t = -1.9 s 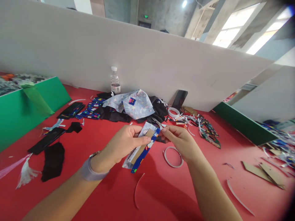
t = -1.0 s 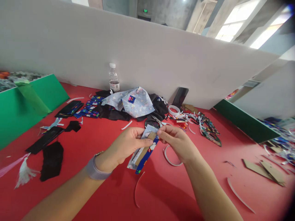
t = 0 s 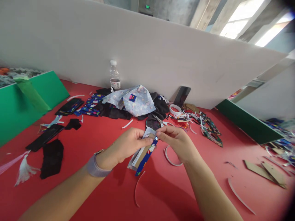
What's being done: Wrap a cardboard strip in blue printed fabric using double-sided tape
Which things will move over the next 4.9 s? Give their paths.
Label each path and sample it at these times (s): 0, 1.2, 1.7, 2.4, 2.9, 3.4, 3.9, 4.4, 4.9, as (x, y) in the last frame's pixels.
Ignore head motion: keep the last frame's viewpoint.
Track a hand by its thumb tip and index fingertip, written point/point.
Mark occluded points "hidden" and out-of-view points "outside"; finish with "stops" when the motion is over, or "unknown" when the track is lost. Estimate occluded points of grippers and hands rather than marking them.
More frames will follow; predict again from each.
cardboard strip with blue printed fabric: (143, 151) (137, 148) (143, 146) (144, 144) (143, 154) (144, 155) (139, 153) (141, 151) (140, 158)
left hand: (155, 140)/(150, 147) (149, 129)/(145, 135) (152, 137)/(149, 143) (154, 142)/(151, 137) (150, 136)/(147, 144) (151, 136)/(149, 142) (147, 141)/(146, 144) (145, 138)/(147, 134) (140, 177)/(149, 165)
right hand: (156, 133)/(155, 136) (148, 145)/(145, 128) (160, 130)/(157, 131) (153, 139)/(153, 143) (153, 143)/(153, 148) (154, 141)/(157, 148) (151, 141)/(150, 142) (154, 145)/(153, 151) (157, 154)/(154, 152)

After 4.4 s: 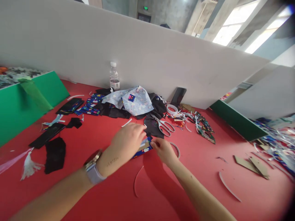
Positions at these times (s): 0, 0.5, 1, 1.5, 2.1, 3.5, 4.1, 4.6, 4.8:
cardboard strip with blue printed fabric: (141, 147) (139, 154) stops
thin roll of double-sided tape: (172, 151) (172, 151) (174, 152) (160, 155) (161, 160) hidden hidden hidden hidden
left hand: (145, 135)/(146, 131) (140, 171)/(148, 161) (140, 167)/(148, 165) (146, 157)/(148, 156) (140, 150)/(139, 155) (128, 152)/(127, 155) stops
right hand: (152, 143)/(152, 147) (156, 150)/(153, 149) (169, 157)/(168, 155) (161, 163)/(160, 165) (158, 154)/(157, 152) (157, 147)/(156, 148) stops

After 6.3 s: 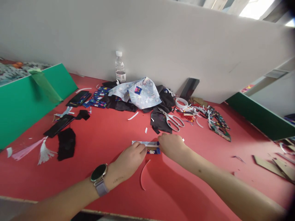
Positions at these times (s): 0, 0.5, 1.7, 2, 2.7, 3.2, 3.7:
left hand: (141, 155)/(146, 154) (143, 155)/(145, 151) (142, 154)/(146, 150) (144, 155)/(146, 151) (146, 152)/(151, 151) (158, 145)/(156, 145) (157, 145)/(158, 146)
right hand: (164, 143)/(163, 143) (165, 144)/(164, 143) (166, 145)/(164, 144) (167, 144)/(163, 144) (164, 144)/(163, 144) (164, 144)/(163, 144) (168, 148)/(170, 148)

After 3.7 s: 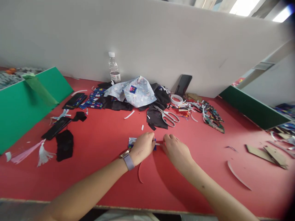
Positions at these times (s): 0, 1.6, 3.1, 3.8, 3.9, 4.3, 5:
cardboard strip with blue printed fabric: (142, 144) (142, 144) (143, 144) (145, 147) (144, 146) (145, 145) (139, 136)
thin roll of double-sided tape: (170, 144) (170, 149) (174, 140) stops
left hand: (153, 141)/(154, 142) (157, 141)/(155, 135) (136, 146)/(136, 143) (139, 145)/(135, 147) (138, 140)/(135, 146) (138, 138)/(134, 144) (136, 133)/(139, 136)
right hand: (164, 143)/(166, 143) (164, 151)/(164, 153) (151, 144)/(150, 132) (149, 148)/(152, 149) (150, 147)/(153, 148) (148, 145)/(153, 148) (148, 147)/(147, 141)

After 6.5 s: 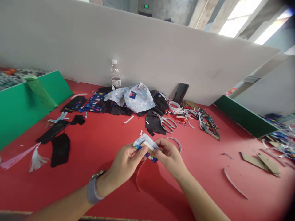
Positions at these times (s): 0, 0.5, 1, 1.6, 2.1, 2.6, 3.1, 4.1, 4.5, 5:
cardboard strip with blue printed fabric: (147, 147) (153, 151) (153, 153) (145, 146) (139, 143) stops
left hand: (148, 147)/(147, 158) (154, 155)/(157, 159) (154, 156)/(154, 163) (143, 143)/(143, 151) (138, 141)/(136, 150) (139, 144)/(139, 151) stops
right hand: (153, 151)/(154, 150) (156, 151)/(156, 152) (156, 153)/(156, 150) (146, 136)/(145, 138) (143, 136)/(142, 137) (144, 137)/(142, 138) (144, 138)/(142, 139) stops

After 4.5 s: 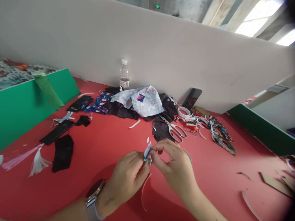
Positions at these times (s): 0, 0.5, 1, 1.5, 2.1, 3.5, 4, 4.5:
cardboard strip with blue printed fabric: (148, 155) (148, 155) (148, 158) (147, 158) (149, 162) (149, 162) (149, 159) (149, 155)
left hand: (146, 161)/(150, 165) (146, 161)/(150, 166) (147, 160)/(148, 166) (147, 160)/(148, 166) (149, 160)/(148, 169) (149, 159)/(147, 172) (148, 156)/(143, 169) (146, 160)/(150, 160)

